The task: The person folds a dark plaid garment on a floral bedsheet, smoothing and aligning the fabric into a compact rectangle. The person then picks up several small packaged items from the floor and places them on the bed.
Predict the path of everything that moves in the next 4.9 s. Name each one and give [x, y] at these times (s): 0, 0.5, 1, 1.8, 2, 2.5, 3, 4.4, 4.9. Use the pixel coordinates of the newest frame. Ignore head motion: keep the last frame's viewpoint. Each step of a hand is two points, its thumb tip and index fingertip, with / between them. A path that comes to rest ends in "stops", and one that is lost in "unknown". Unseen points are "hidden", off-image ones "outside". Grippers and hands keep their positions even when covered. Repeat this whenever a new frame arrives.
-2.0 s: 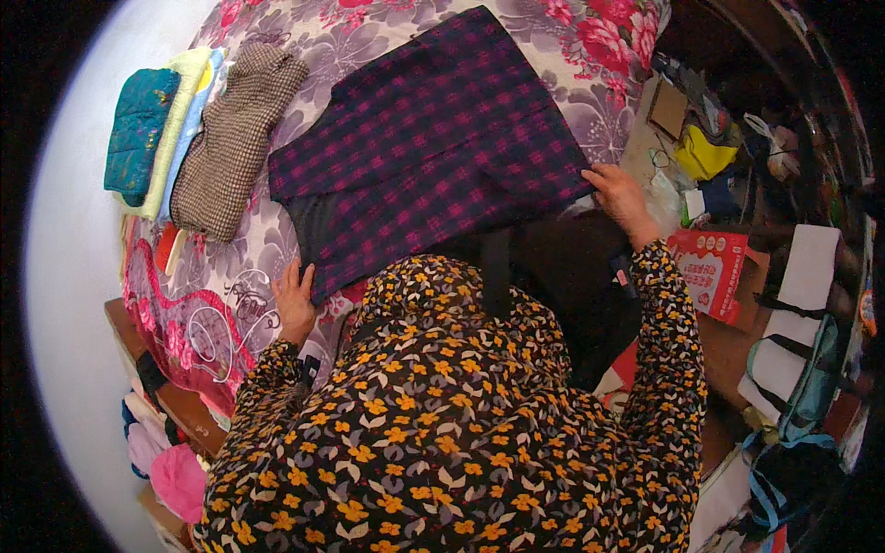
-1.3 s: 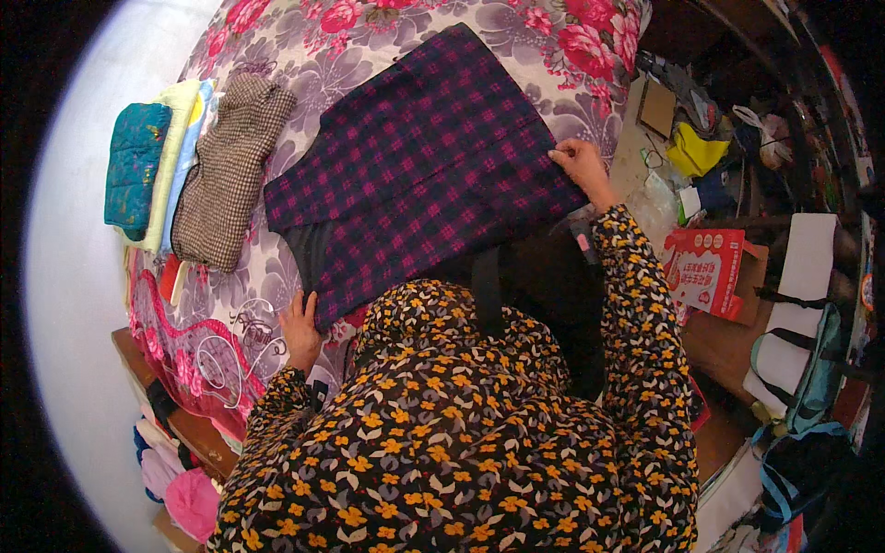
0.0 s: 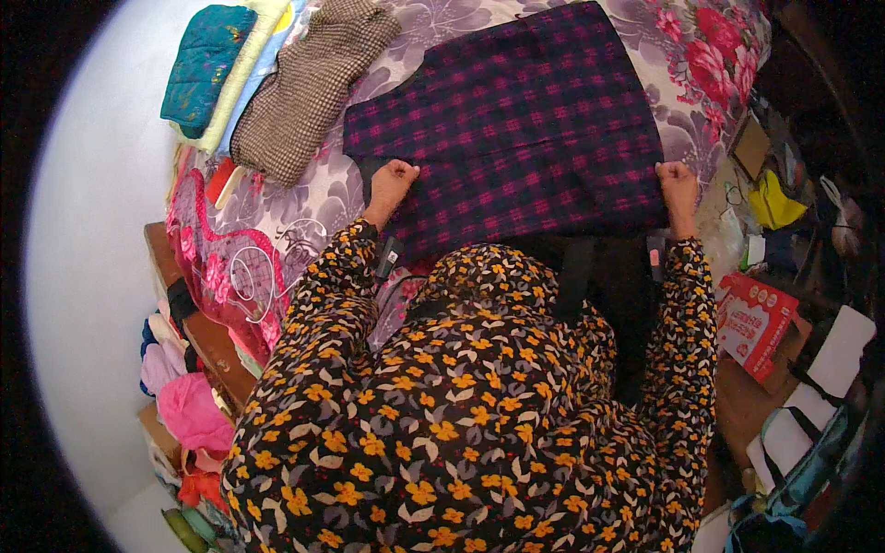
navy and purple plaid vest: [505, 144] [513, 138] [513, 145] [517, 143] [511, 137] [500, 133] [501, 135] [518, 131] [520, 129]
left hand: [415, 169]/[408, 173] [416, 169]/[409, 172] [383, 226]/[375, 216] [393, 266]/[400, 236] [386, 264]/[389, 235] [390, 259]/[388, 232] [383, 255]/[389, 231] [346, 167]/[350, 167] [353, 153]/[345, 160]
right hand: [657, 164]/[662, 170] [657, 165]/[663, 170] [653, 182]/[660, 182] [658, 199]/[663, 211] [653, 195]/[659, 203] [658, 208]/[647, 186] [665, 209]/[655, 187] [669, 57]/[675, 47] [662, 48]/[672, 42]

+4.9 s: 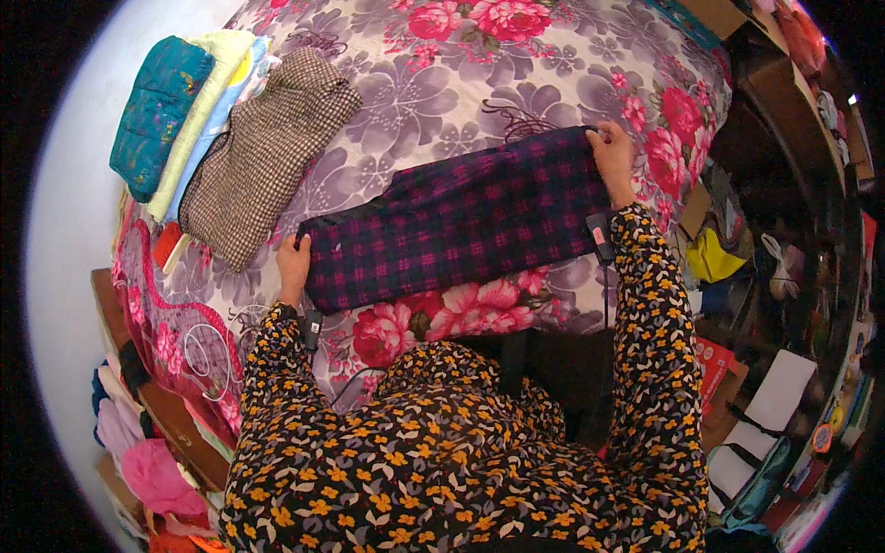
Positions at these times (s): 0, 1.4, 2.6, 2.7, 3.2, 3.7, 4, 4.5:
left hand: [307, 238]/[299, 244] [414, 196]/[400, 208] [400, 190]/[397, 181] [401, 189]/[397, 182] [401, 187]/[392, 175] [403, 183]/[395, 175] [406, 184]/[394, 175] [407, 170]/[400, 158]
right hand: [588, 134]/[597, 127] [546, 183]/[553, 159] [548, 187]/[553, 162] [547, 187]/[554, 162] [540, 187]/[547, 157] [507, 178]/[511, 151] [509, 182]/[514, 155] [517, 189]/[521, 160]

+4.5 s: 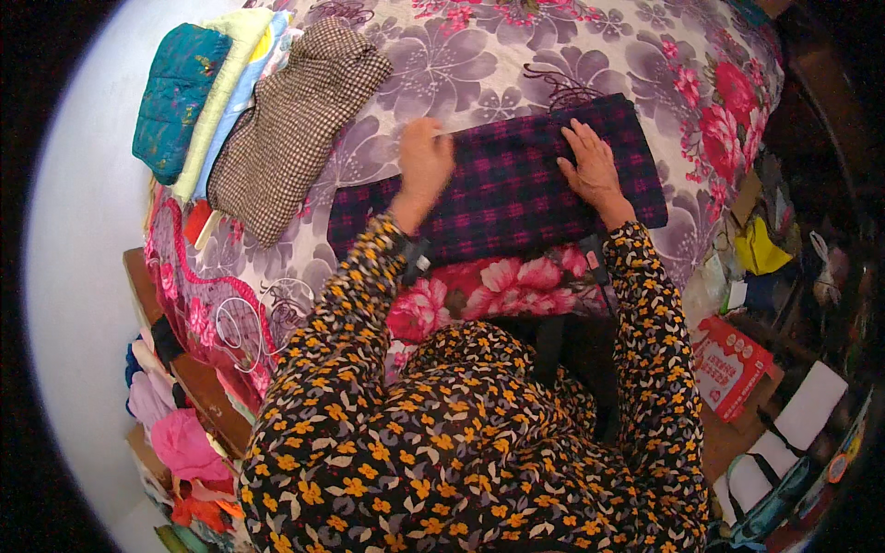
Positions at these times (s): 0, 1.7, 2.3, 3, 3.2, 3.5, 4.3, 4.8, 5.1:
navy and purple plaid vest: [501, 184] [499, 173] [486, 173] [481, 181] [482, 180] [478, 186] [495, 177] [566, 149] [568, 160]
left hand: [448, 136]/[440, 124] [441, 161]/[436, 159] [326, 207]/[319, 214] [345, 226]/[345, 224] [345, 225]/[347, 221] [332, 219]/[336, 209] [355, 151]/[376, 146] [638, 153]/[626, 157] [633, 149]/[630, 150]
right hand: [562, 159]/[566, 129] [622, 263]/[622, 251] [624, 261]/[623, 249] [482, 238]/[481, 212] [495, 240]/[491, 214] [497, 238]/[492, 213] [495, 235]/[490, 211] [513, 239]/[517, 212] [537, 211]/[518, 199]

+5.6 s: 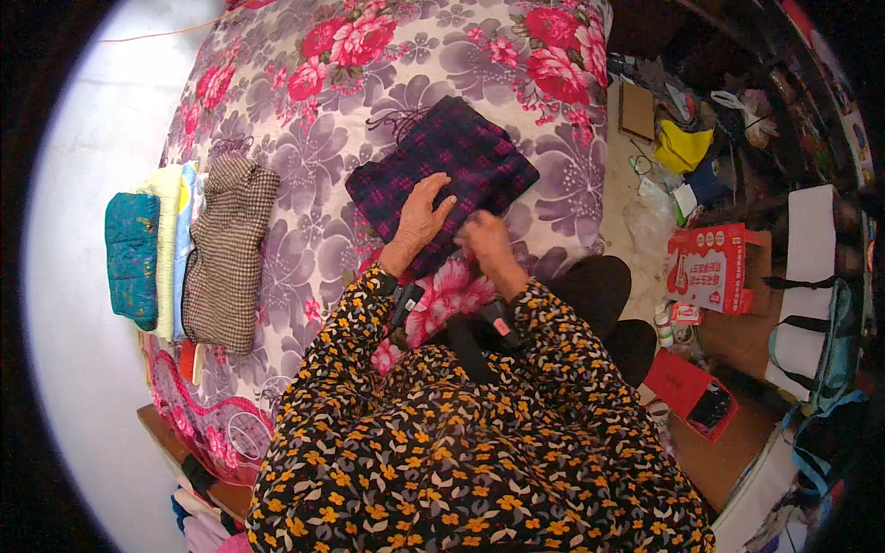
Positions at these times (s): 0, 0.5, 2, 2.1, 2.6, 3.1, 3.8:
navy and purple plaid vest: [442, 173] [442, 178] [437, 187] [436, 186] [439, 188] [434, 188] [400, 198]
left hand: [451, 200]/[447, 179] [465, 219]/[454, 186] [463, 173]/[456, 146] [463, 172]/[456, 146] [393, 246]/[389, 247] [396, 243]/[406, 230] [339, 227]/[348, 216]
right hand: [462, 226]/[460, 223] [518, 184]/[519, 188] [496, 173]/[490, 144] [495, 175]/[490, 147] [524, 170]/[539, 156] [509, 183]/[509, 176] [497, 158]/[500, 159]

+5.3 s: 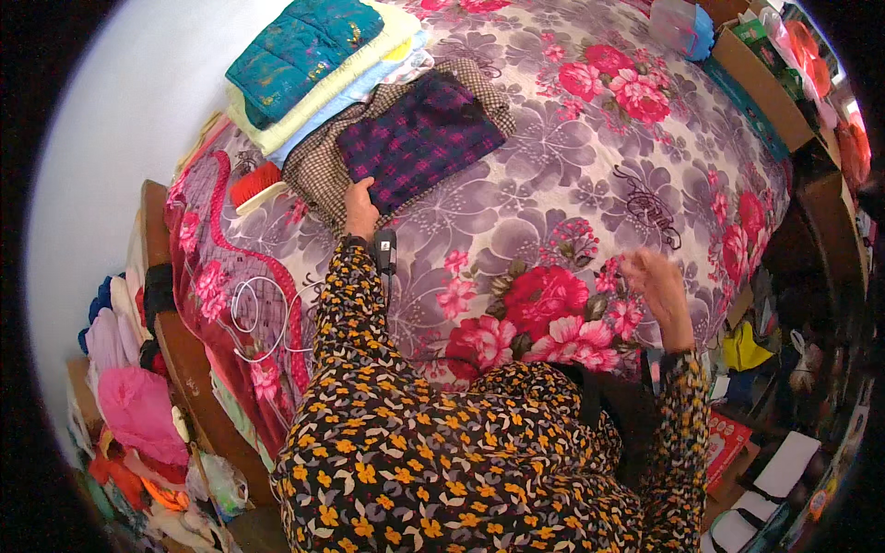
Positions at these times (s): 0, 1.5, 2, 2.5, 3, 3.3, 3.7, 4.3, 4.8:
navy and purple plaid vest: [419, 141] [396, 130] [416, 141] [426, 133] [453, 135] stops
left hand: [369, 195]/[369, 175] [412, 111]/[397, 123] [461, 151]/[453, 132] [464, 125]/[460, 105] [456, 119]/[442, 111] [488, 115]/[474, 89] [669, 346]/[682, 323] [677, 400]/[682, 382] [681, 399]/[684, 382]
right hand: [647, 254]/[635, 250] [689, 377]/[685, 370] [688, 377]/[685, 370] [680, 375]/[678, 369] [678, 368]/[675, 361] [695, 390]/[694, 384] [658, 451]/[664, 451] [661, 442]/[657, 446] [666, 438]/[659, 442]

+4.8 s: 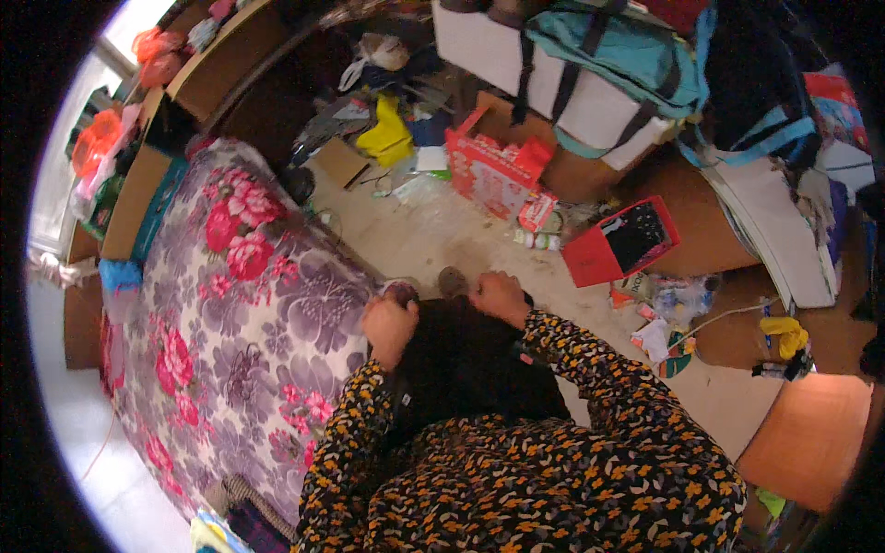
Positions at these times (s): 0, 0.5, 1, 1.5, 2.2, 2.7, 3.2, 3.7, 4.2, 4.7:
small flattened red and white carton: [536, 212] [536, 212] [536, 212] [536, 212] [536, 234] [475, 231] [448, 230] [449, 228] [451, 224] [445, 228]
left hand: [411, 304]/[393, 300] [409, 303]/[392, 299] [408, 306]/[394, 302] [399, 314]/[389, 304] [405, 308]/[397, 295] [466, 235]/[474, 251] [440, 247]/[439, 243] [441, 248]/[439, 244] [442, 252]/[440, 249] [450, 256]/[447, 254]
right hand: [473, 292]/[483, 291] [473, 294]/[484, 288] [507, 265]/[510, 273] [523, 246]/[536, 234] [540, 267]/[536, 266] [490, 272]/[481, 256] [550, 232]/[563, 228] [556, 234]/[560, 233] [544, 239]/[555, 227] [539, 254]/[539, 253]

